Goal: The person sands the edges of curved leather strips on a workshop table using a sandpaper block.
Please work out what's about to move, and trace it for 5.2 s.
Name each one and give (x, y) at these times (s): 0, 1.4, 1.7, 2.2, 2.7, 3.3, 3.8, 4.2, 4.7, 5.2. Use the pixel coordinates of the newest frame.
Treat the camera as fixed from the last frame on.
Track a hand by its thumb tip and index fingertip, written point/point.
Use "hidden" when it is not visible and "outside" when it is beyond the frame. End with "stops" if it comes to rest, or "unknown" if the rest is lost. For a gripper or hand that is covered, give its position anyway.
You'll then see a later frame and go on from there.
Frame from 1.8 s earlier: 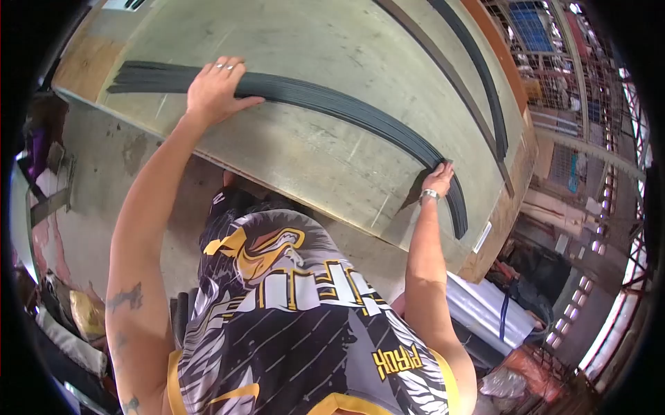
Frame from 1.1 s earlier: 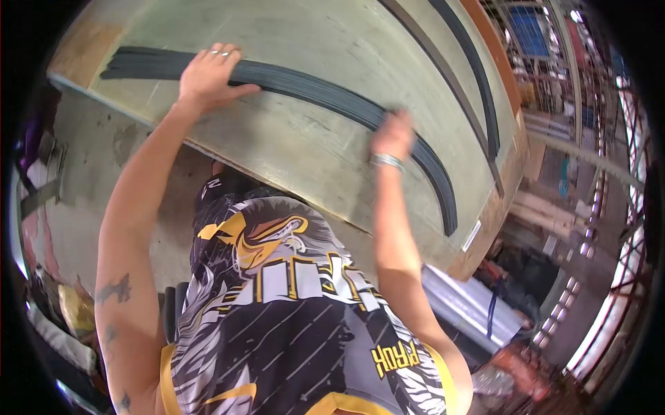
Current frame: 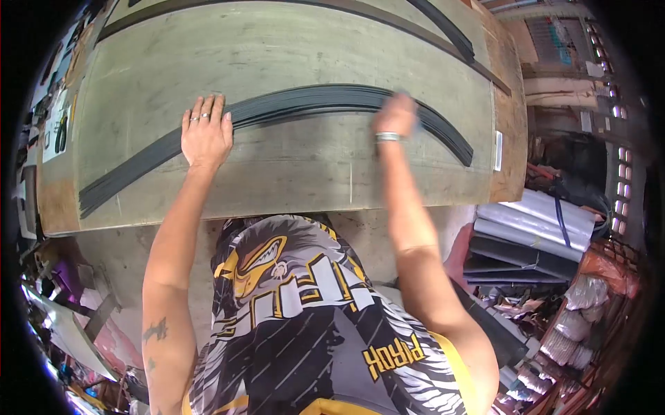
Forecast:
bundle of black leather strips: (286, 103) (247, 118) (238, 121) (236, 123) (241, 120) (245, 112) (242, 112) (242, 111) (251, 112) (264, 109)
blue and red sandpaper pad: (405, 112) (411, 102) (283, 113) (314, 91) (372, 90) (408, 94) (408, 96) (401, 92) (368, 124) (367, 156)
left hand: (225, 114)/(220, 94) (226, 125)/(217, 99) (227, 126)/(219, 99) (227, 127)/(216, 100) (230, 126)/(219, 100) (226, 115)/(217, 92) (224, 115)/(216, 90) (223, 113)/(216, 89) (217, 129)/(204, 102) (237, 158)/(223, 127)
right hand: (384, 106)/(389, 99) (391, 108)/(393, 98) (282, 133)/(275, 112) (303, 115)/(302, 96) (351, 106)/(353, 91) (383, 99)/(390, 93) (377, 100)/(385, 89) (373, 101)/(379, 91) (357, 151)/(360, 131) (316, 130)/(323, 101)

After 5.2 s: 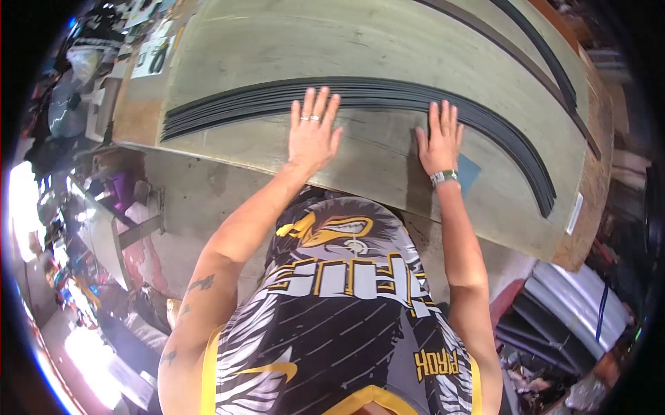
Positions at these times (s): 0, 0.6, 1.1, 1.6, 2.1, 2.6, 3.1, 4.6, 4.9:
bundle of black leather strips: (379, 93) (349, 95) (341, 88) (335, 86) (354, 77) (280, 93) (267, 96) stops
left hand: (340, 130)/(336, 96) (340, 133)/(333, 100) (318, 93)/(299, 66) (318, 93)/(298, 67) (305, 101)/(291, 72) (176, 129)/(159, 123) (160, 129)/(163, 130) (157, 121)/(164, 122) (159, 139)/(162, 130)
right hand: (423, 130)/(437, 105) (422, 129)/(433, 103) (447, 95)/(454, 77) (445, 93)/(454, 77) (447, 92)/(456, 77) (421, 87)/(431, 70) (401, 84)/(412, 65) stops

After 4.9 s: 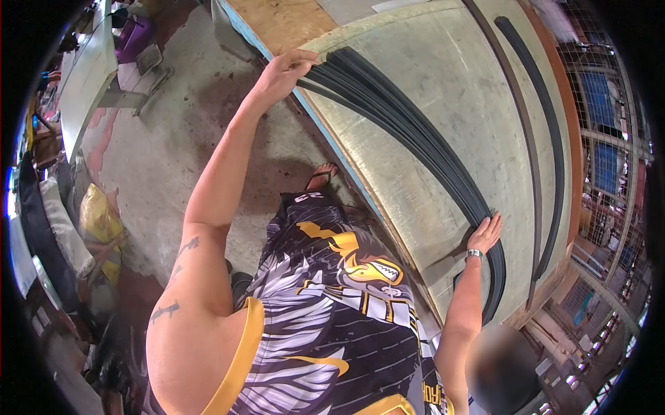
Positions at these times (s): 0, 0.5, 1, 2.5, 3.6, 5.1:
left hand: (311, 65)/(314, 56) (316, 99)/(322, 64) (327, 90)/(311, 86) (337, 84)/(345, 72) (355, 65)/(342, 57) (331, 61)/(317, 38)

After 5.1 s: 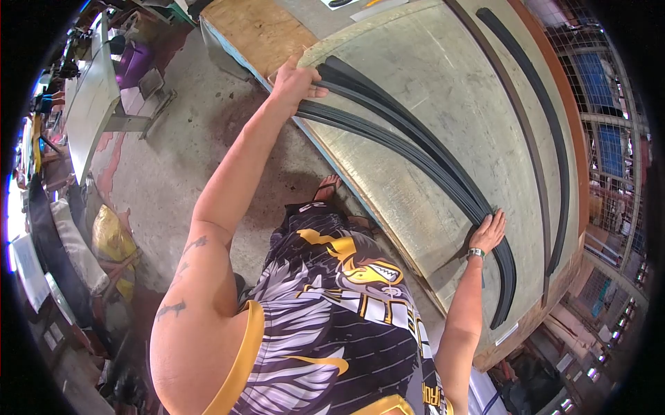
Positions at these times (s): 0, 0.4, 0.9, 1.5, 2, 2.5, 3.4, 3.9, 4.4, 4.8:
bundle of black leather strips: (436, 164) (435, 163) (434, 164) (435, 164) (432, 160) (453, 174) (500, 229) (509, 246) (511, 327) (499, 254)
left hand: (315, 75)/(301, 54) (314, 81)/(297, 56) (312, 87)/(300, 54) (311, 86)/(314, 77) (308, 121)/(308, 111) (332, 80)/(327, 76) (403, 160)/(416, 133) (369, 66)/(376, 38) (282, 240)/(273, 211) (367, 168)/(343, 176)

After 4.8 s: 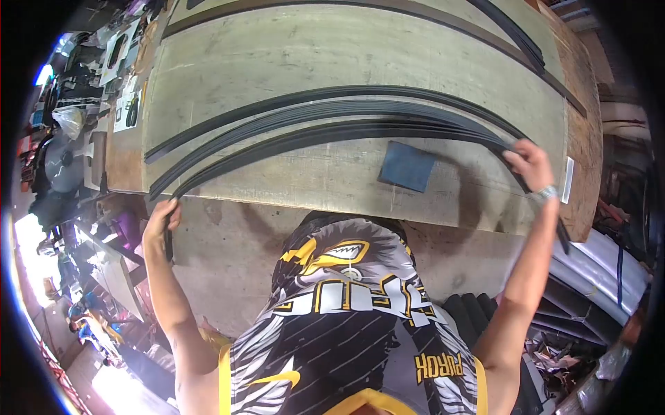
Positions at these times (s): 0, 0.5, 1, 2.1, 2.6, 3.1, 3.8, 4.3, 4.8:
bundle of black leather strips: (348, 119) (325, 120) (279, 100) (270, 97) (337, 89) (355, 86) (469, 119) (479, 150) (478, 145)
blue and red sandpaper pad: (407, 166) (407, 166) (407, 166) (407, 166) (407, 166) (402, 164) (528, 243) (535, 226) (536, 216)
left hand: (173, 197)/(174, 212) (212, 175)/(191, 162) (230, 126)/(209, 106) (169, 150)/(149, 137) (189, 143)/(166, 127) (319, 132)/(292, 91) (516, 181)/(538, 152) (517, 201)/(527, 182) (519, 203)/(523, 179)
right hand: (506, 155)/(511, 150) (464, 141)/(483, 125) (454, 117)/(467, 95) (457, 123)/(476, 103) (403, 158)/(421, 124) (399, 179)/(399, 148) (528, 243)/(526, 234) (545, 214)/(532, 222) (547, 203)/(531, 208)

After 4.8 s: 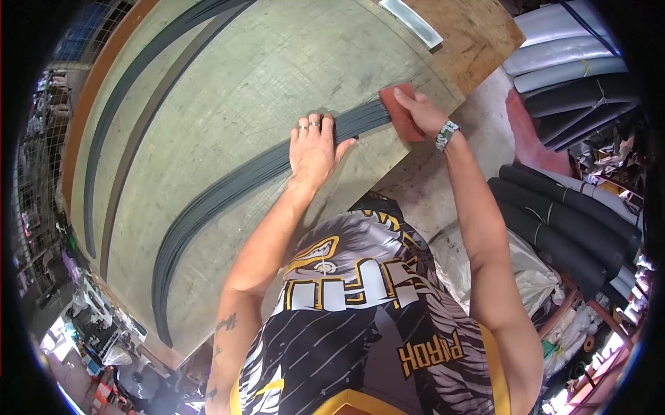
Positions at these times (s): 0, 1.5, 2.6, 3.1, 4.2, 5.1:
bundle of black leather strips: (231, 187) (191, 226) (190, 227) (192, 226) (183, 230) (186, 228)
blue and red sandpaper pad: (403, 112) (309, 164) (394, 127) (371, 138) (332, 166) (377, 143)
left hand: (353, 141)/(328, 115) (252, 194)/(236, 173) stops
right hand: (392, 88)/(390, 111) (294, 162)/(297, 139) (359, 113)/(369, 93) (338, 138)/(348, 115) (324, 173)/(319, 148) (360, 150)/(365, 127)

